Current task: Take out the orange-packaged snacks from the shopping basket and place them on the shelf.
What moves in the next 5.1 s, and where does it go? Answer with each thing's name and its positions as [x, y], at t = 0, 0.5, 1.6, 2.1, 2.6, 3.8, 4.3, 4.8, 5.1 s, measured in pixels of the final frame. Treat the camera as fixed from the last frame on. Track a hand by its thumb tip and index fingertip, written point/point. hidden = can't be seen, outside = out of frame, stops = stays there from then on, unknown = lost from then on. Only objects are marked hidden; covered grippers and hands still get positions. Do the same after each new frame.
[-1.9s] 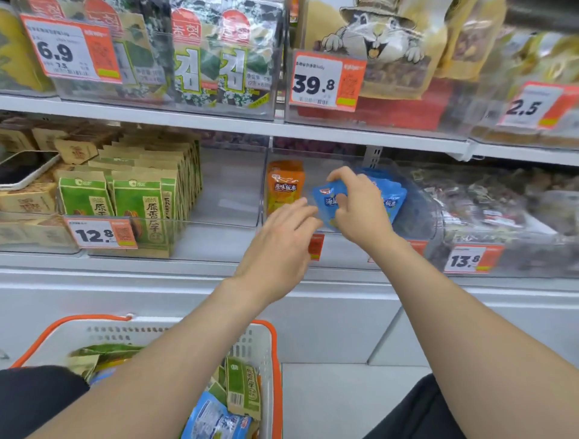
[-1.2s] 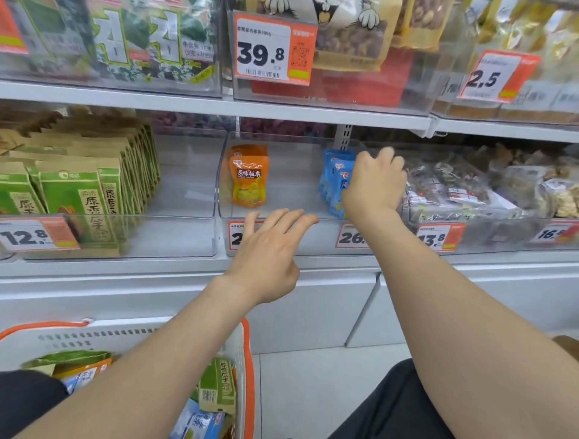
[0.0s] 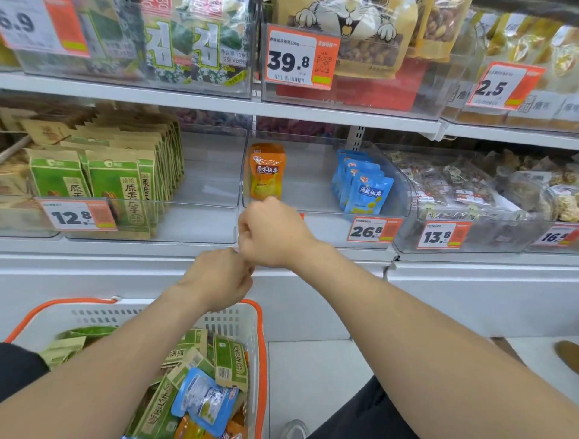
green sunflower seed packet: hidden [188, 355] [175, 299] [151, 205] [134, 146] [123, 179] [151, 171] [142, 173] hidden
left hand: [243, 273]/[241, 276] [181, 335]/[182, 336] [169, 300]/[156, 292] [119, 190]/[139, 208] [82, 169]/[96, 160] [79, 206]/[73, 175] [100, 208]/[86, 173] [98, 209]/[101, 186] [103, 217]/[107, 191]
right hand: [252, 236]/[256, 239] [228, 373]/[202, 368] [189, 305]/[196, 288] [117, 225]/[147, 188] [136, 153]/[138, 129] [124, 173]/[144, 178] [104, 191]/[159, 178] [142, 186]/[143, 193] [154, 191]/[153, 204]

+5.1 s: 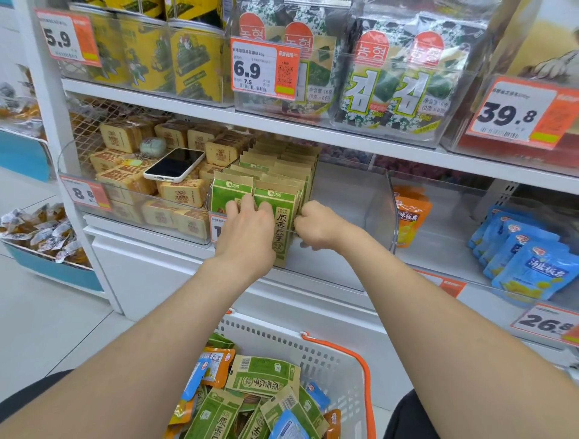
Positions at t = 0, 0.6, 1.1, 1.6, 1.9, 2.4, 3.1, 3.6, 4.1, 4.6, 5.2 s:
orange snack pouch: outside outside outside outside outside [336, 367] [419, 225] [414, 231] [407, 226] stops
left hand: [258, 241]/[265, 217] [269, 302]/[268, 295] [248, 425]/[247, 419] [250, 432]/[259, 430] [250, 428]/[263, 417] [314, 367]/[313, 352] [381, 239]/[371, 223] [400, 276]/[394, 217] [393, 279]/[395, 228] [397, 290]/[402, 232] [321, 381]/[315, 374]
right hand: [302, 224]/[295, 234] [296, 287]/[305, 284] outside unknown

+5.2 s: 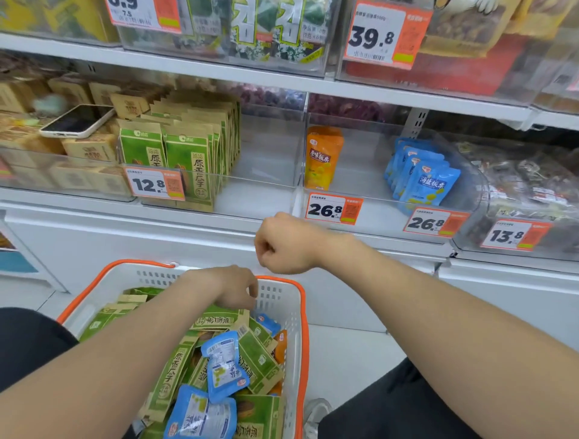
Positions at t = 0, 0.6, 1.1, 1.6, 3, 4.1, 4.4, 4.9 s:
green sunflower seed packet: [258, 360] [256, 371] [256, 367] [234, 269] [262, 144] [252, 124] stops
left hand: [255, 302]/[253, 299] [217, 311]/[220, 316] [196, 308]/[208, 314] [233, 284]/[228, 271] [225, 165]/[202, 124] [219, 149]/[207, 116] [202, 164]/[190, 171] [185, 256]/[181, 257]
right hand: [274, 250]/[275, 261] [262, 365]/[255, 356] [247, 348]/[242, 340] [254, 264]/[239, 272] [262, 149]/[293, 131] [248, 149]/[253, 150] [235, 131]/[228, 138] [219, 286]/[214, 284]

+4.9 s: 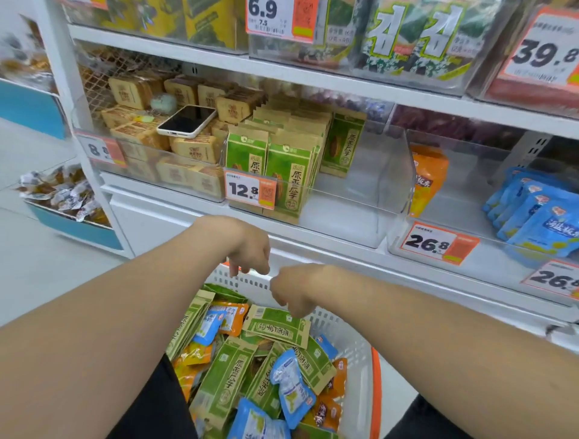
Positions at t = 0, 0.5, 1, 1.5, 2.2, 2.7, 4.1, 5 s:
green sunflower seed packet: [277, 326] [277, 326] [264, 337] [274, 281] [299, 191] [298, 175] [341, 142] [345, 139]
left hand: [269, 268]/[262, 268] [289, 260]/[282, 259] [276, 256]/[277, 256] [238, 259]/[259, 254] [300, 133]/[278, 190] [286, 127]/[280, 171] [312, 169]/[305, 136] [295, 192]/[279, 202]
right hand: [294, 303]/[288, 299] [282, 335]/[265, 313] [279, 351]/[261, 323] [238, 265]/[248, 266] [320, 163]/[295, 201] [322, 163]/[316, 169] [352, 141]/[366, 140] [320, 171]/[320, 184]

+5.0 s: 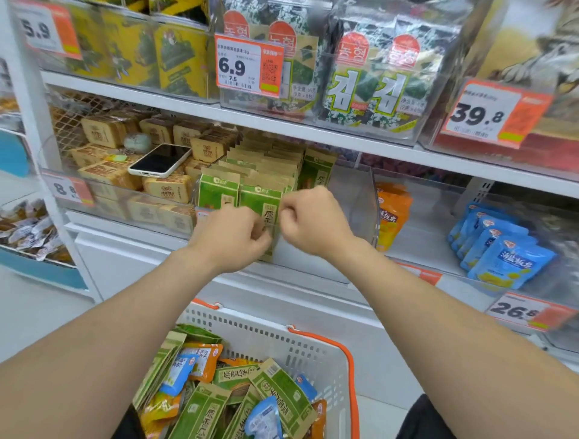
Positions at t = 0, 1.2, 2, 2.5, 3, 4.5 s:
blue snack pouch: hidden [250, 408] [311, 240] [360, 222] [498, 227] [514, 269]
left hand: [266, 232]/[250, 242] [236, 327]/[247, 306] [318, 256]/[305, 245] [366, 228]/[357, 205] [437, 261]/[454, 243] [430, 272]/[421, 268]
right hand: [289, 212]/[289, 224] [253, 368]/[256, 368] [335, 242]/[328, 267] [358, 199]/[365, 177] [471, 215]/[506, 199] [469, 256]/[462, 253]

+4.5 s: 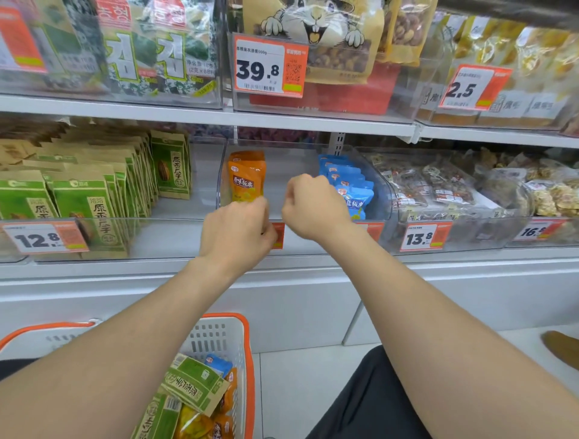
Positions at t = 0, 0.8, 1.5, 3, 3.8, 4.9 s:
green sunflower seed packet: outside outside outside [166, 201] [178, 176] [164, 169]
left hand: [269, 223]/[257, 222] [175, 408]/[173, 398] [164, 384]/[186, 374] [126, 187]/[138, 219] [134, 201]/[92, 156] [124, 202]/[97, 162]
right hand: [296, 201]/[294, 200] [213, 437]/[220, 430] outside [160, 176]/[176, 194] [177, 175]/[206, 151] [157, 204]/[162, 196]

